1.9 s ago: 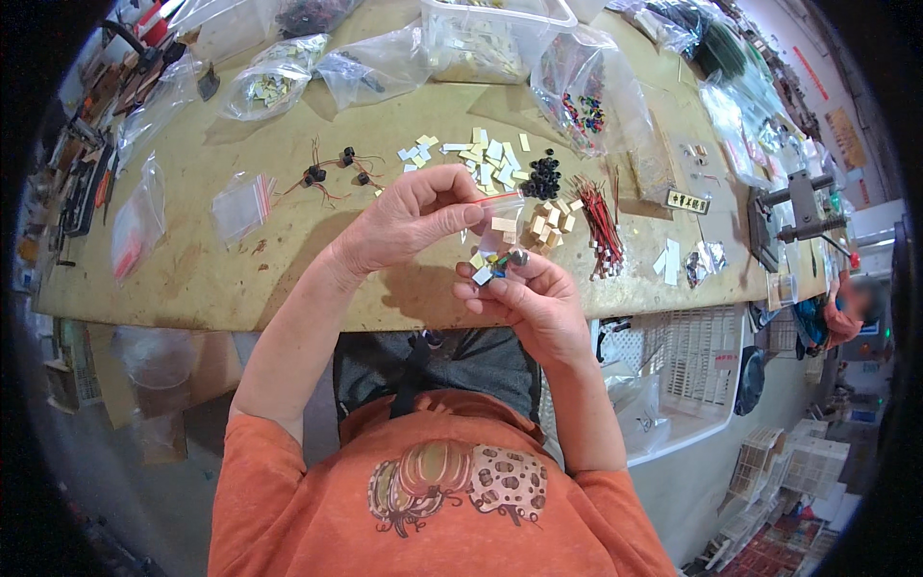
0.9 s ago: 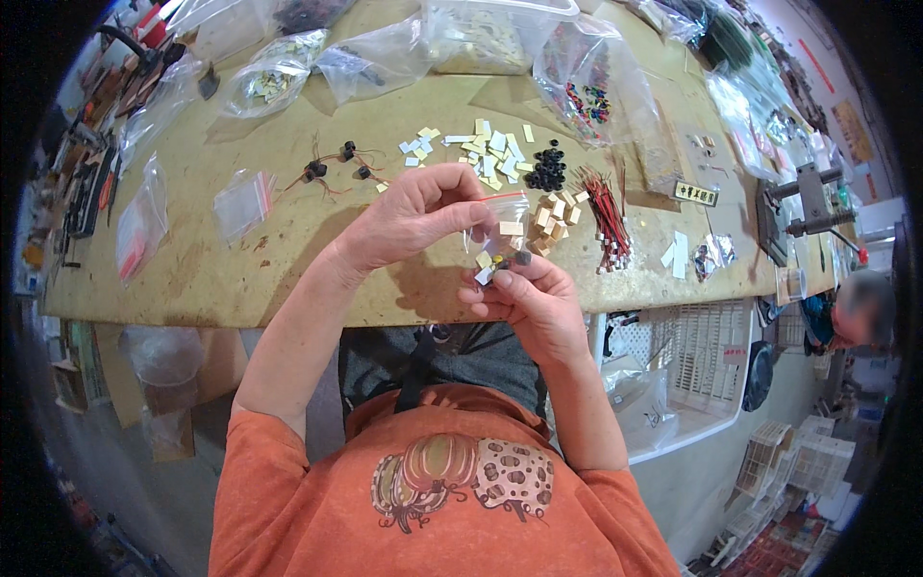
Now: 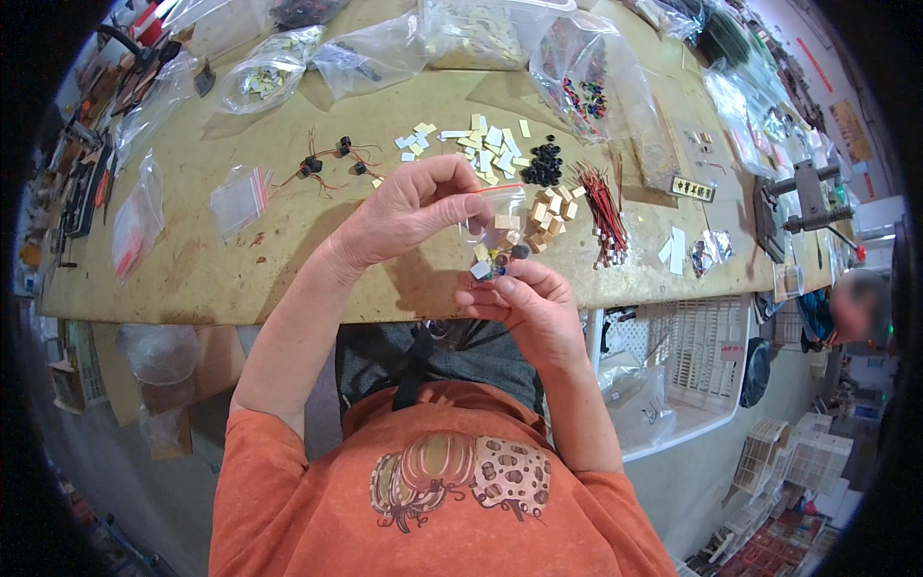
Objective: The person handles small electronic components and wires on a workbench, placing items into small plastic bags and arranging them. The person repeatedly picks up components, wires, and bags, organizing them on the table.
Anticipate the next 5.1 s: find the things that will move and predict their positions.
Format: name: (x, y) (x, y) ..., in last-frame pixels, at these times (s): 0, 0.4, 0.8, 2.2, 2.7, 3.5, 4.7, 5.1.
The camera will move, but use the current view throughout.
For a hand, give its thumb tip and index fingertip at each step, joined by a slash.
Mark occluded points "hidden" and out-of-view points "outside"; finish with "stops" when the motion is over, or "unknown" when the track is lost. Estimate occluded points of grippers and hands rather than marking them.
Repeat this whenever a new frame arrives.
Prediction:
small zip bag of mixed components: (498, 234) (498, 235) (497, 233) (489, 219) (485, 209) (482, 206) (472, 203) (474, 201)
red and black wire with white connector: hidden hidden hidden hidden hidden (642, 198) (639, 221) (646, 212)
left hand: (482, 200)/(479, 208) (483, 202)/(478, 209) (482, 201)/(478, 208) (467, 186)/(469, 194) (464, 176)/(464, 187) (459, 166)/(460, 179) (443, 167)/(444, 176) (445, 166)/(448, 175)
right hand: (503, 278)/(488, 270) (511, 276)/(494, 271) (508, 276)/(492, 266) (629, 194)/(632, 191) (637, 206)/(643, 202) (647, 201)/(651, 198) (633, 222)/(631, 204) (641, 217)/(642, 207)

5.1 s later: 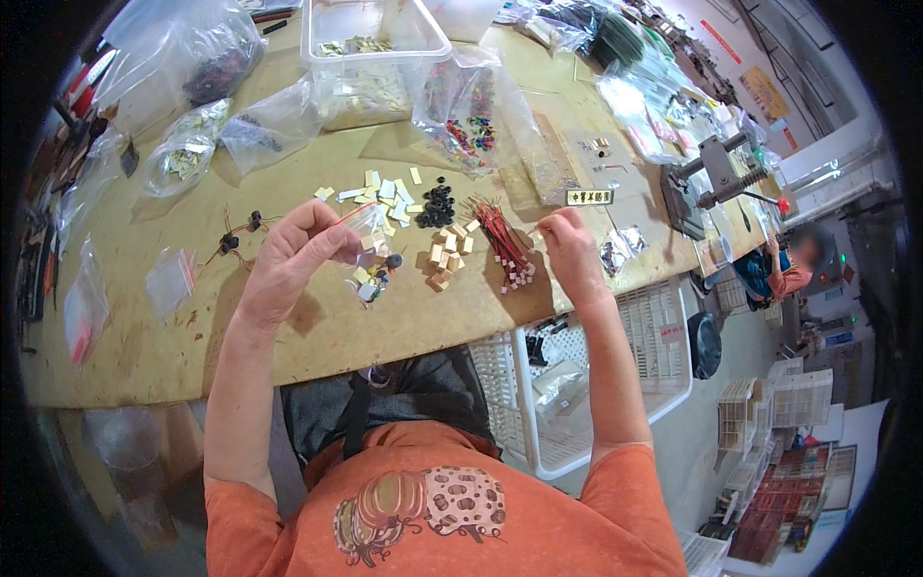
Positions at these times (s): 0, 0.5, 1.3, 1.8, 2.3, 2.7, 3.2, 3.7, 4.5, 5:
small zip bag of mixed components: (369, 257) (372, 252) (380, 263) (388, 273) (397, 272) (395, 286) (384, 286) (380, 292) (402, 285) (391, 279)
red and black wire with white connector: (545, 228) (555, 223) (518, 207) (442, 201) (451, 204) (406, 240) hidden hidden (407, 273) (395, 281)
left hand: (339, 230)/(343, 237) (341, 222)/(346, 234) (368, 257)/(364, 255) (380, 276)/(374, 266) (384, 281)/(379, 270) (389, 285)/(382, 276) (374, 277)/(374, 268) (368, 287)/(360, 280) (390, 295)/(377, 284) (388, 282)/(373, 273)
right hand: (542, 234)/(541, 225) (562, 213)/(553, 209) (527, 198)/(506, 188) (448, 201)/(428, 191) (466, 193)/(444, 184) (412, 249)/(402, 246) (409, 277)/(398, 267) (403, 283)/(409, 272) (420, 272)/(422, 262) (402, 283)/(398, 277)

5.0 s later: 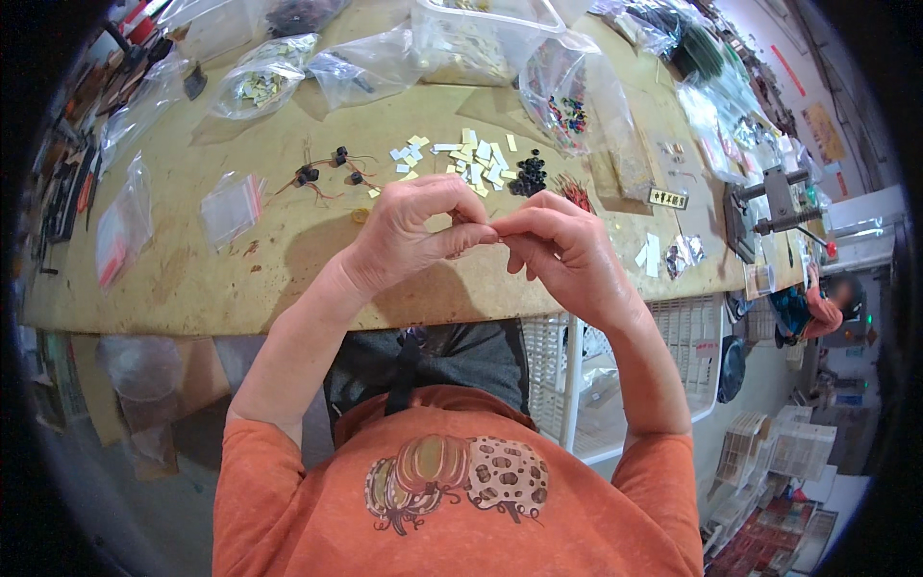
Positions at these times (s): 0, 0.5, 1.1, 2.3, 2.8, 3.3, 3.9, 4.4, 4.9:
small zip bag of mixed components: (493, 237) (467, 239) (482, 231) (494, 278) (557, 301) (574, 311) (558, 324) (631, 304) (710, 268)
left hand: (488, 239)/(476, 227) (488, 215)/(473, 213) (487, 217)/(487, 209) (455, 247)/(444, 248) (514, 270)/(510, 264) (528, 279)/(523, 275) (508, 301)/(512, 300) (479, 313)/(481, 312) (455, 293)/(453, 294)
right hand: (504, 242)/(501, 236) (500, 231)/(501, 220) (506, 221)/(509, 212) (484, 271)/(488, 258) (545, 272)/(548, 265) (570, 280)/(563, 280) (545, 306)/(550, 300) (635, 292)/(631, 291) (703, 281)/(707, 280)

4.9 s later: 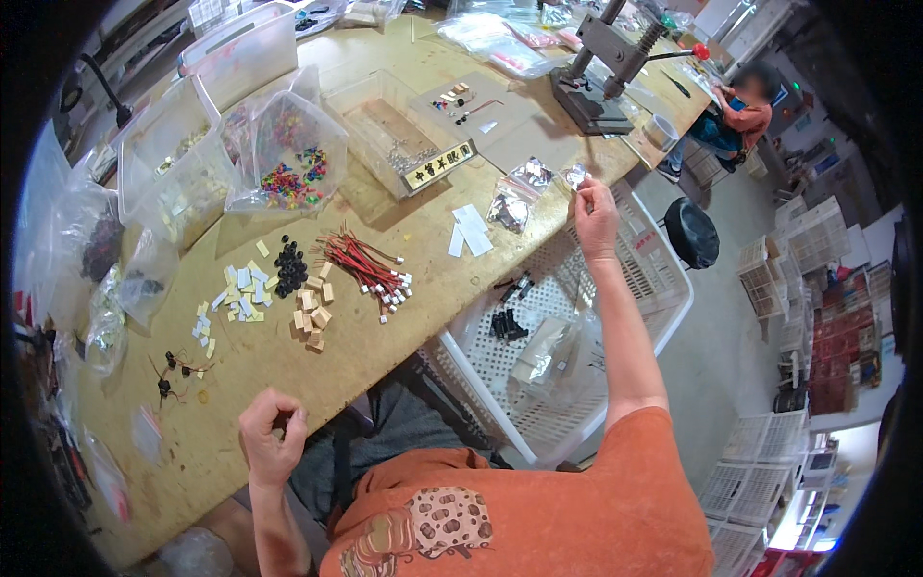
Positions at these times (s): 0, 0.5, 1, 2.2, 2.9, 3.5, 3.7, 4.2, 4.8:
small zip bag of components with red wire: (511, 205) (508, 205) (485, 226) (326, 401) (396, 317) (581, 167) (586, 156) stops
small zip bag of components with red wire: (534, 175) (534, 175) (534, 175) (534, 175) (534, 175) (534, 175) (534, 175) (529, 185) (352, 348)
left hand: (298, 411)/(294, 415) (299, 410)/(295, 413) (305, 402)/(304, 403) (298, 401)/(324, 400) (327, 385)/(324, 368) (299, 379)/(304, 373) (299, 380)/(303, 374) (303, 380)/(307, 374) (351, 368)/(353, 344)
right hand: (579, 194)/(582, 190) (508, 212)/(529, 216) (494, 240)/(501, 237) (363, 388)/(362, 389) (426, 316)/(414, 316) (597, 162)/(593, 164) (595, 151)/(598, 145) (543, 195)/(543, 187) (391, 329)/(384, 334)

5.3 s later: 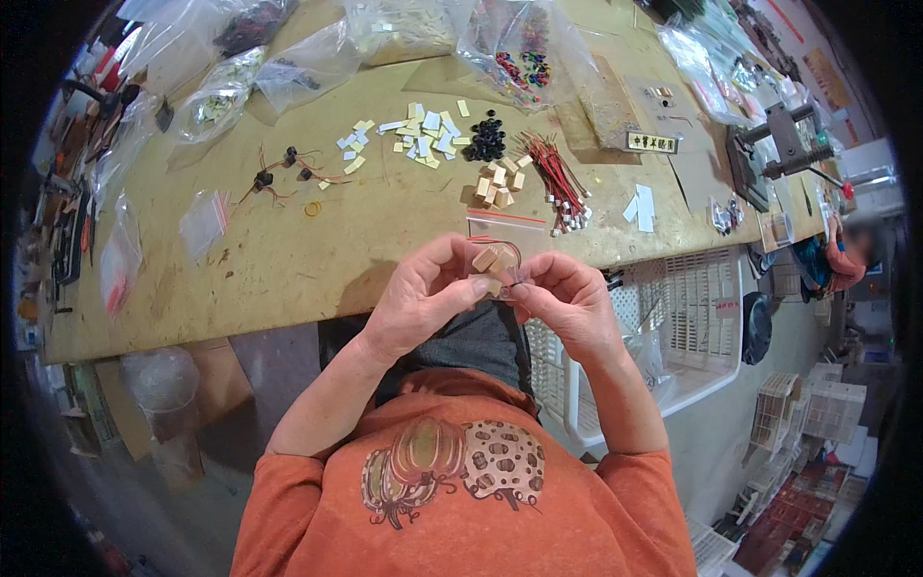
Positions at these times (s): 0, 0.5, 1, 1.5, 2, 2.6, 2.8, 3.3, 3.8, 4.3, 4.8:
small zip bag of components with red wire: (500, 257) (464, 323) (478, 312) (483, 312) (484, 310) (483, 315) (487, 313) (486, 307) (488, 299) (475, 305) (473, 300)
left hand: (487, 285)/(491, 262) (475, 311)/(473, 306) (473, 291)/(485, 256) (486, 301)/(487, 275) (482, 293)/(487, 295) (481, 298)/(484, 290) (487, 304)/(488, 295) (466, 273)/(474, 297) (471, 320)/(484, 307) (472, 291)/(477, 289) (482, 305)/(482, 295)
right hand: (516, 291)/(510, 276) (518, 299)/(503, 290) (509, 303)/(503, 294) (516, 289)/(506, 299) (507, 296)/(495, 297) (516, 294)/(493, 301) (519, 293)/(498, 302) (523, 285)/(506, 292) (525, 288)/(512, 289) (499, 309)/(493, 303) (495, 311)/(488, 305)

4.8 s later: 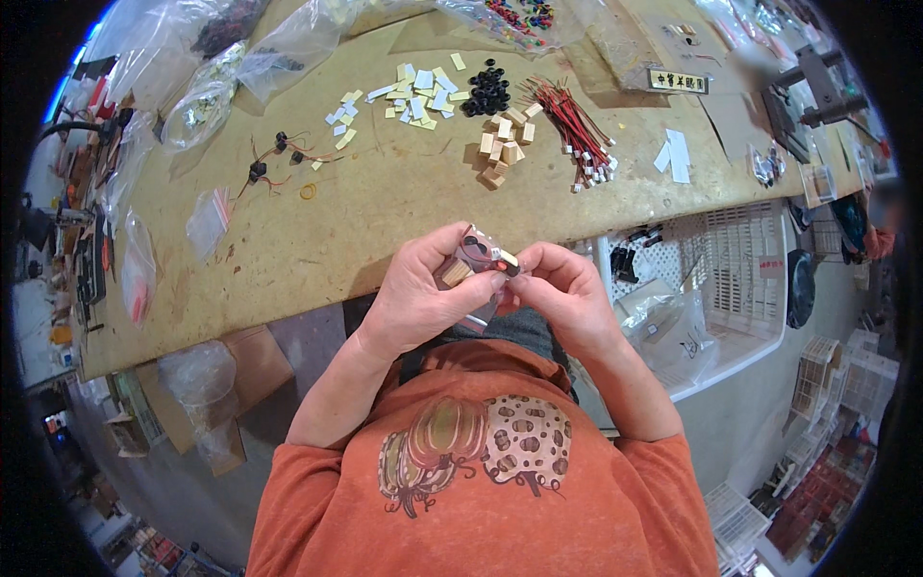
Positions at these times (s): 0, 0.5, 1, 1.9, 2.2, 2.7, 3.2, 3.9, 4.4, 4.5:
small zip bag of components with red wire: (479, 274) (667, 176) (751, 168) (759, 166) stops
empty small zip bag with red strip: hidden hidden hidden (212, 226) (277, 251) (386, 311) (416, 339) (446, 339) (486, 319) (493, 302)
left hand: (496, 276)/(496, 264) (449, 255)/(443, 228) (449, 240)/(449, 233) (210, 233)/(208, 237) (278, 258)/(270, 262) (375, 300)/(366, 294) (417, 347)/(406, 339) (419, 341)/(415, 348) (477, 348)/(468, 346) (479, 333)/(471, 331)
right hand: (512, 281)/(505, 275) (689, 194)/(690, 181) (746, 178)/(758, 164) (682, 158)/(672, 138) (444, 251)/(435, 240) (400, 311)/(397, 319) (421, 335)/(429, 341) (450, 359)/(471, 374) (504, 305)/(514, 323) (516, 289)/(519, 305)

